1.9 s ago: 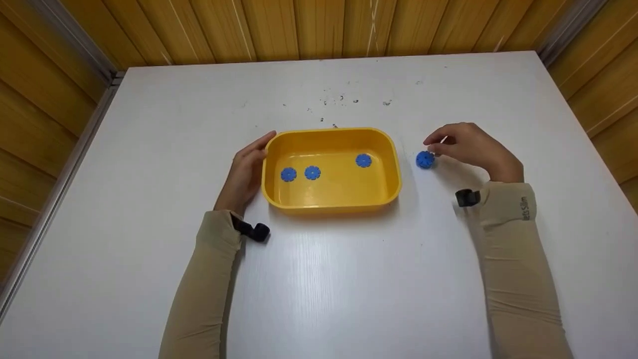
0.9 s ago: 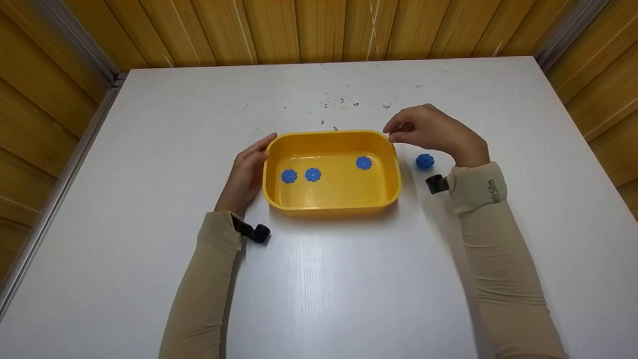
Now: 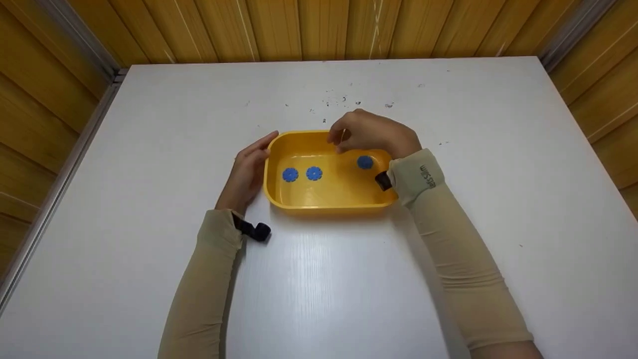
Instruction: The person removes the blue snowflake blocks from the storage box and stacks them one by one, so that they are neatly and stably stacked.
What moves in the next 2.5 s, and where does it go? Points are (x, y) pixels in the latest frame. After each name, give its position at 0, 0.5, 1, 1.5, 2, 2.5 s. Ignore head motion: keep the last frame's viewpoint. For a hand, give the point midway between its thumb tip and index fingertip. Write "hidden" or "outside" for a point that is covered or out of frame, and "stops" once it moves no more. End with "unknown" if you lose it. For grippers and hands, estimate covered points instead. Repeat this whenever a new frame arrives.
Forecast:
right hand: (339, 152) (322, 163) (318, 176) (321, 179) stops

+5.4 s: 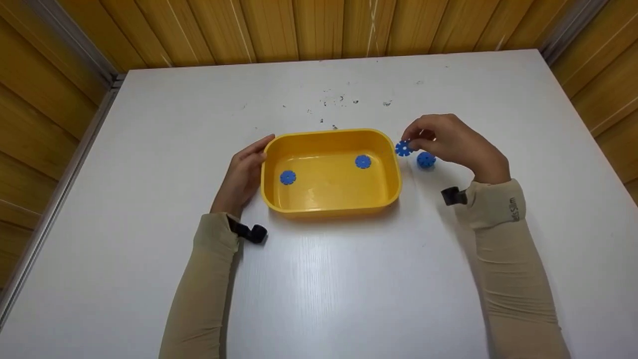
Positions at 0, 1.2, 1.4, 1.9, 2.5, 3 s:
blue snowflake block: (404, 148) (427, 156) stops
right hand: (413, 148) (435, 153) (436, 154) (437, 155) (435, 150) (418, 141)

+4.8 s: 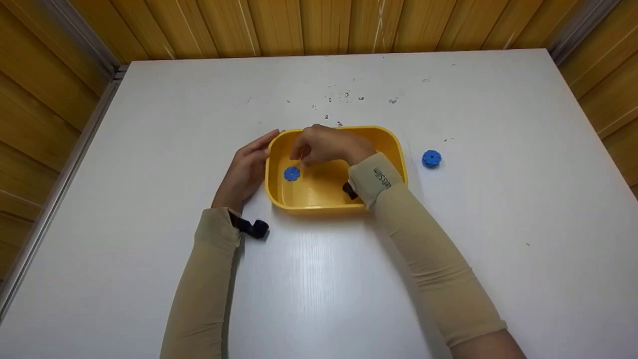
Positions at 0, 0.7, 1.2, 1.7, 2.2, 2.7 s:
blue snowflake block: (292, 174) (291, 175) (299, 182) (306, 180) (314, 175) (325, 165)
right hand: (302, 167) (296, 180) (306, 184) (312, 182) (319, 176) (330, 167)

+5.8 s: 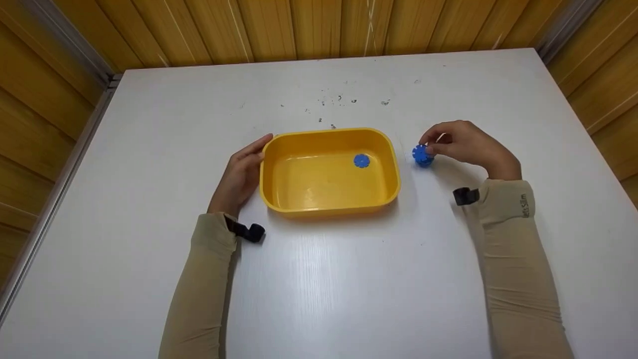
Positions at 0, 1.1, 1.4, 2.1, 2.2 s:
right hand: (430, 151) (437, 152) (436, 152) (415, 142) (409, 141)

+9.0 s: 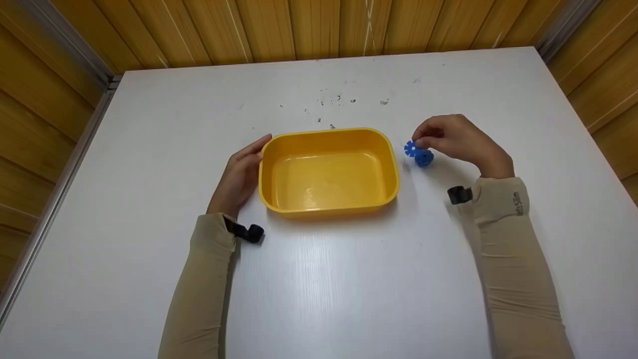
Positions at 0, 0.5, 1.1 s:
blue snowflake block: (413, 149) (424, 154) (425, 154)
right hand: (421, 145) (431, 151) (434, 151)

